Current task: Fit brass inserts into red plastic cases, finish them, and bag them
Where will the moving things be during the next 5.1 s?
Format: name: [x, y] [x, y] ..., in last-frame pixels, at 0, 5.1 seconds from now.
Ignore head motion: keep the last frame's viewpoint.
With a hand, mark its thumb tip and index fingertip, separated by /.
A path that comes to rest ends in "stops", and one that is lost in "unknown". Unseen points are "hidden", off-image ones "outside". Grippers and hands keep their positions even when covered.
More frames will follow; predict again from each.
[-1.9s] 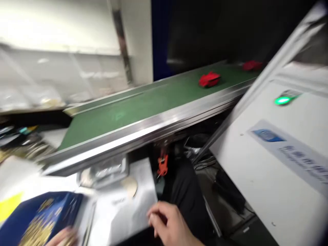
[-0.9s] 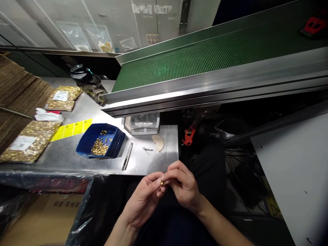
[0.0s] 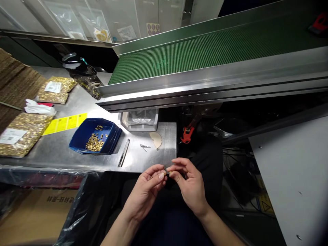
left hand: [165, 174]/[164, 167] outside

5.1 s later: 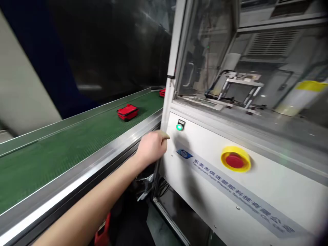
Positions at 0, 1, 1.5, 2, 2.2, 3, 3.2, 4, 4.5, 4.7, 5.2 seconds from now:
red plastic case with black rim: [128, 112] outside hidden hidden hidden hidden hidden hidden hidden hidden hidden

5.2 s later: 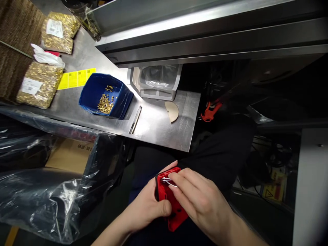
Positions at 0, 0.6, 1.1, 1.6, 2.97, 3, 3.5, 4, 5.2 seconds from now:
red plastic case with black rim: [171, 199] [177, 205] [176, 207] [175, 202] [148, 178] [147, 179] [160, 174] [163, 172] [157, 186]
small metal nail clipper: [169, 181] [172, 182] [170, 183] [202, 159] [162, 130] [163, 131] [167, 128] stops
left hand: [170, 206]/[176, 163] [167, 200]/[181, 171] [166, 203]/[182, 171] [166, 203]/[179, 170] [134, 158]/[163, 155] [132, 159]/[162, 155] [157, 182]/[162, 146] [159, 176]/[167, 146] [151, 174]/[169, 160]
right hand: [174, 187]/[165, 180] [181, 189]/[173, 182] [179, 190]/[171, 181] [201, 169]/[198, 161] [164, 136]/[164, 130] [162, 135]/[162, 128] [172, 193]/[170, 181] [162, 203]/[161, 189] [164, 165]/[163, 171]

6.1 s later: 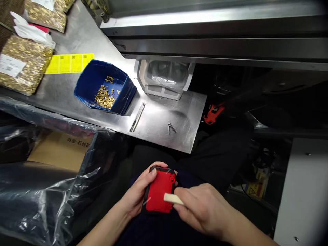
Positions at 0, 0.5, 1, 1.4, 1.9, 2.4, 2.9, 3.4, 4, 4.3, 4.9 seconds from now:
red plastic case with black rim: [159, 190] [163, 193] [166, 195] [165, 195] [162, 193] [160, 193] [160, 193] [159, 193] [160, 194] [151, 188] [144, 174]
beige half-round sponge pad: [174, 199] [177, 188] [179, 190] [170, 200] [167, 192] [166, 197] [169, 200] [173, 193] [167, 199] [164, 139] [149, 132]
left hand: [158, 169]/[166, 167] [162, 166]/[170, 175] [165, 166]/[172, 177] [164, 166]/[171, 176] [160, 165]/[168, 176] [160, 165]/[168, 176] [160, 164]/[168, 176] [158, 164]/[167, 176] [160, 164]/[168, 176] [146, 161]/[158, 167] [136, 156]/[148, 155]
right hand: [176, 206]/[177, 207] [178, 198]/[180, 200] [180, 200]/[182, 203] [177, 206]/[181, 208] [174, 196]/[178, 199] [171, 200]/[176, 202] [171, 198]/[176, 200] [171, 195]/[176, 197] [166, 198]/[173, 198] [161, 136]/[163, 136] [215, 116]/[208, 112]

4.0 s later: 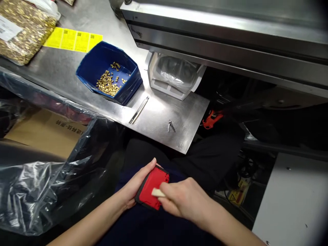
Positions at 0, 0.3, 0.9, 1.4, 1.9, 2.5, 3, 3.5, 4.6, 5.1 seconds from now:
red plastic case with black rim: [152, 188] [144, 181] [138, 166] [126, 172] [129, 173] [148, 173] [138, 171] [174, 162] [181, 140] [182, 139]
beige half-round sponge pad: [158, 193] [163, 134] [149, 125] stops
orange air blow gun: [212, 120] [212, 120] [209, 118] [194, 166] [155, 185] [181, 166] [192, 176] [212, 118] [218, 117] [218, 117]
left hand: [155, 158]/[162, 172] [142, 153]/[153, 161] [132, 147]/[144, 148] [124, 161]/[130, 153] [129, 164]/[135, 154] [146, 191]/[156, 157] [137, 160]/[144, 150] [179, 152]/[177, 144] unknown
right hand: [158, 192]/[165, 193] [161, 130]/[163, 131] [213, 120]/[207, 116] [202, 167]/[195, 163] [164, 185]/[167, 181] [180, 179]/[192, 176] [203, 174]/[199, 167] [216, 119]/[208, 114] [188, 138]/[190, 138] [202, 156]/[195, 155]

